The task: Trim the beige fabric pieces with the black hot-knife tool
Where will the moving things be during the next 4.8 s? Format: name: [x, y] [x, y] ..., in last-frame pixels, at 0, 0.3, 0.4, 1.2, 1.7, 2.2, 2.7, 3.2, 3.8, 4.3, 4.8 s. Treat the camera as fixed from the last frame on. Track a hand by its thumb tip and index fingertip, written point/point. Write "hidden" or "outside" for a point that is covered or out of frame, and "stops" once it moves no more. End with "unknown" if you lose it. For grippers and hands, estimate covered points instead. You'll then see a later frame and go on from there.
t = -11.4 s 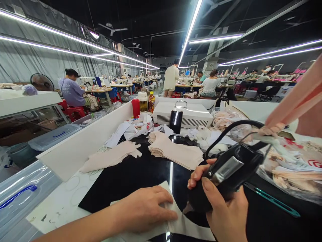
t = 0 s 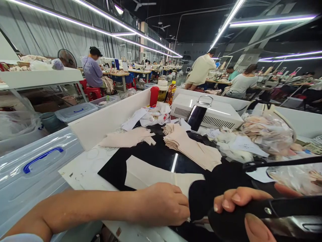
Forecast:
black hot-knife tool: [274, 220] [270, 217] [268, 217] [268, 217] [268, 217] [267, 217] [267, 217] [267, 215] [266, 212] [262, 210] [279, 204]
left hand: [186, 213]/[176, 216] [185, 214]/[176, 217] [184, 213]/[176, 217] [189, 213]/[181, 207] [184, 208]/[185, 214] [181, 209]/[186, 218] [180, 208]/[185, 217] [180, 208]/[186, 214] [181, 208]/[188, 214] [181, 209]/[187, 215] [176, 222]/[177, 224]

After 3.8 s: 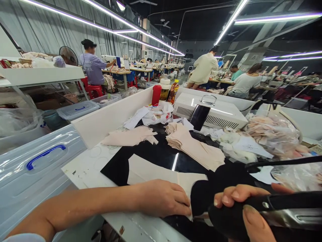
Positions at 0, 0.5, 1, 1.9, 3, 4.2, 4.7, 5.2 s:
black hot-knife tool: [274, 215] [271, 212] [289, 207] [319, 198] [320, 197] [321, 197] outside outside
beige fabric piece: [167, 183] [166, 183] [167, 185] [158, 186] [157, 186] [157, 186] [157, 186] [159, 187]
left hand: [184, 208]/[190, 214] [184, 208]/[190, 215] [179, 222]/[180, 223] [207, 217]/[208, 208] [204, 217]/[205, 207] [205, 216]/[205, 207] [205, 215]/[206, 207] [201, 210]/[199, 207]
right hand: [237, 198]/[266, 186] [230, 195]/[261, 185] unknown

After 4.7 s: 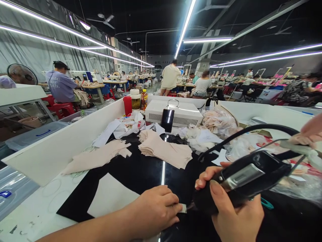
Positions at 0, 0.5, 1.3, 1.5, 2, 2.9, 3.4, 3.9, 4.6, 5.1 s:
black hot-knife tool: [241, 180] [243, 180] [230, 173] [227, 174] [235, 175] [243, 185] [243, 184] [251, 194] [262, 212] hidden
beige fabric piece: [133, 206] [135, 207] [143, 210] [142, 210] [143, 210] [143, 210] [142, 211] [144, 211] [147, 206] [149, 208]
left hand: [182, 220]/[181, 211] [176, 217]/[175, 214] [173, 218]/[171, 216] [174, 217]/[172, 215] [173, 217]/[170, 216] [173, 217]/[169, 215] [173, 218]/[172, 213] [150, 218]/[164, 216] [171, 225]/[166, 219] [181, 232]/[184, 220]
right hand: [208, 177]/[223, 169] [208, 176]/[223, 169] [198, 168]/[214, 162] [195, 171]/[210, 164] [202, 170]/[219, 165] [207, 177]/[222, 170] [207, 176]/[224, 171] [211, 184]/[231, 178] [222, 202]/[238, 190] unknown

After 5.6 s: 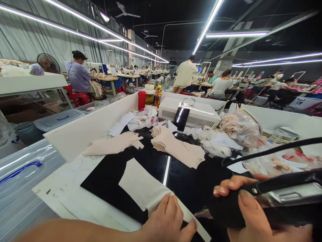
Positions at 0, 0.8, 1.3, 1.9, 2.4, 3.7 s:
black hot-knife tool: hidden [247, 179] [238, 173] [243, 182] [240, 178] hidden
left hand: [188, 221]/[192, 214] [193, 225]/[189, 215] [190, 226]/[183, 208] outside/[185, 215] [178, 231]/[180, 215] [160, 206]/[160, 202]

